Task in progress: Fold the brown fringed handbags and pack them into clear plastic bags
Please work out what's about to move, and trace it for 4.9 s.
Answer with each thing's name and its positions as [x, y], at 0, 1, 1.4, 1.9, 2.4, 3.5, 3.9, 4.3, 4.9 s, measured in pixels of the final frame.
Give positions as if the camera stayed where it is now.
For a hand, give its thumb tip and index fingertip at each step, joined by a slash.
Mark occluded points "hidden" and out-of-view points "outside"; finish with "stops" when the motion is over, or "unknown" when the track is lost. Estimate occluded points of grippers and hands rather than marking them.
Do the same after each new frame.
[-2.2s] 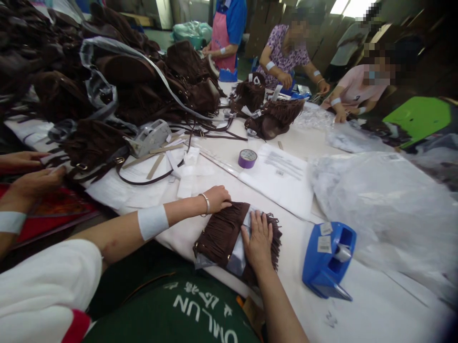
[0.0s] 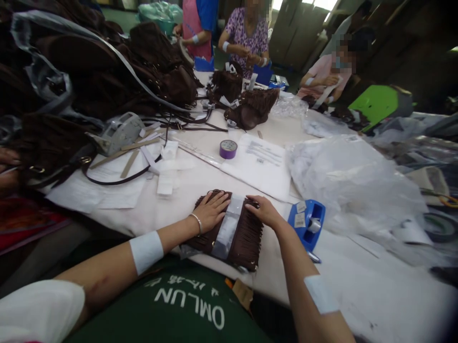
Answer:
brown fringed handbag: [228, 229] [229, 229] [229, 226] [230, 229] [231, 230] [223, 229] [220, 225] [219, 227] [219, 222]
left hand: [225, 214]/[232, 202] [226, 214]/[232, 203] [226, 214]/[232, 203] [225, 216]/[231, 204] [225, 216]/[231, 204] [220, 198]/[222, 201] [242, 175]/[246, 171] [244, 176]/[243, 176] [244, 171]/[244, 167]
right hand: [249, 204]/[249, 194] [251, 212]/[253, 205] [267, 223]/[268, 222] [251, 294]/[252, 293] [276, 298]/[275, 276] [222, 224]/[230, 204] [221, 221]/[230, 202] [223, 218]/[230, 200] [225, 218]/[231, 199]

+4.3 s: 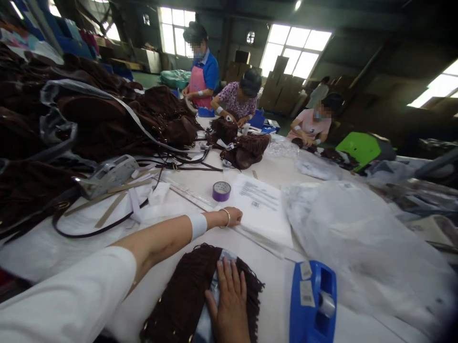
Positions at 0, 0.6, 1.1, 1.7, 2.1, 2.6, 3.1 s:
brown fringed handbag: [204, 300] [204, 294] [203, 299] [208, 289] [219, 294] stops
clear plastic bag with printed text: [259, 208] [256, 199] [258, 207] [259, 205] [253, 213] [267, 222] [271, 225]
left hand: [237, 224]/[237, 223] [238, 217]/[237, 213] [246, 227]/[244, 223] [248, 217]/[244, 215] [251, 234]/[251, 237] [257, 268]/[254, 258] [247, 262]/[246, 261]
right hand: [208, 292]/[218, 264] [210, 291]/[220, 263] [211, 291]/[219, 264] [209, 293]/[219, 263] [262, 243]/[255, 241] [268, 259]/[264, 263] [266, 272]/[261, 274]

